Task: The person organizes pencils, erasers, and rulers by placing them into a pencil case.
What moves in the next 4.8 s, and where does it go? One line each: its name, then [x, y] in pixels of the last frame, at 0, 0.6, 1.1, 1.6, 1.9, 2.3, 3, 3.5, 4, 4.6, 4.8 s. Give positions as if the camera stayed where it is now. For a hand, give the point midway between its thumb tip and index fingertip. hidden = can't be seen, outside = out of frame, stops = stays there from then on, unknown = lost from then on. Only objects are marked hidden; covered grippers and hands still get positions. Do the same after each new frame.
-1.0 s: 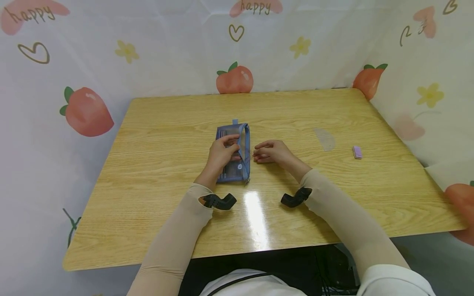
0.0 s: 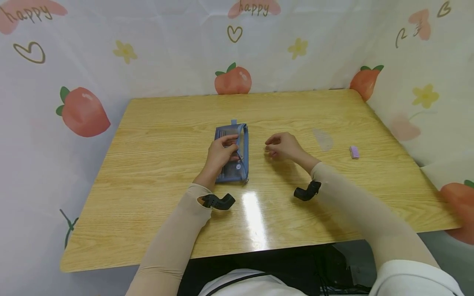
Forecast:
translucent plastic protractor: [323, 139] [323, 139] [323, 140] [324, 140] [324, 140] [322, 139] [317, 140] [312, 142] [304, 143] [295, 145] [292, 145]
right hand: [266, 145] [319, 134] [324, 141] [324, 139] [325, 140] [325, 139] [323, 134] [319, 135] [310, 138] [302, 141] [299, 141]

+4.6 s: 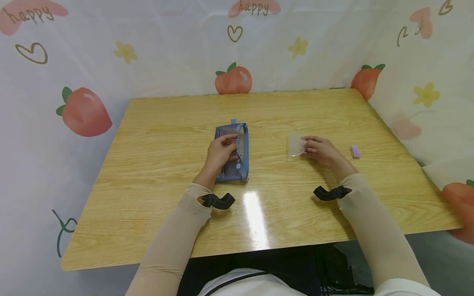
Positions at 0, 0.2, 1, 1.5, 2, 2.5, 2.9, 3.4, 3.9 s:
translucent plastic protractor: [295, 145] [292, 145] [284, 145] [274, 146] [262, 148] [255, 149] [253, 150] [249, 151] [243, 152]
right hand: [302, 141] [299, 141] [290, 142] [280, 142] [268, 143] [262, 144] [259, 146] [257, 146] [249, 147]

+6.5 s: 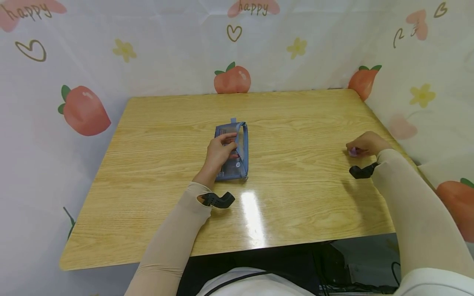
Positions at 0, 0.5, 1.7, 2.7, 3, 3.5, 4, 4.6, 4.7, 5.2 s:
small purple eraser: [353, 151] [346, 145] [320, 143] [293, 143] [287, 144] [277, 144] [266, 146] [254, 146] [252, 146] [243, 146]
right hand: [348, 150] [341, 141] [321, 139] [294, 138] [289, 139] [278, 140] [266, 141] [254, 141] [252, 141] [242, 142]

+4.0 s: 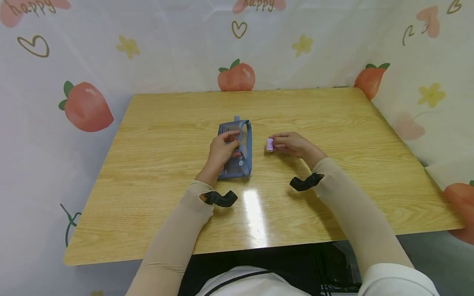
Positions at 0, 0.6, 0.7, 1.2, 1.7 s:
small purple eraser: [270, 145] [257, 145] [255, 145] [246, 145] hidden
right hand: [270, 140] [258, 140] [255, 140] [245, 140] unknown

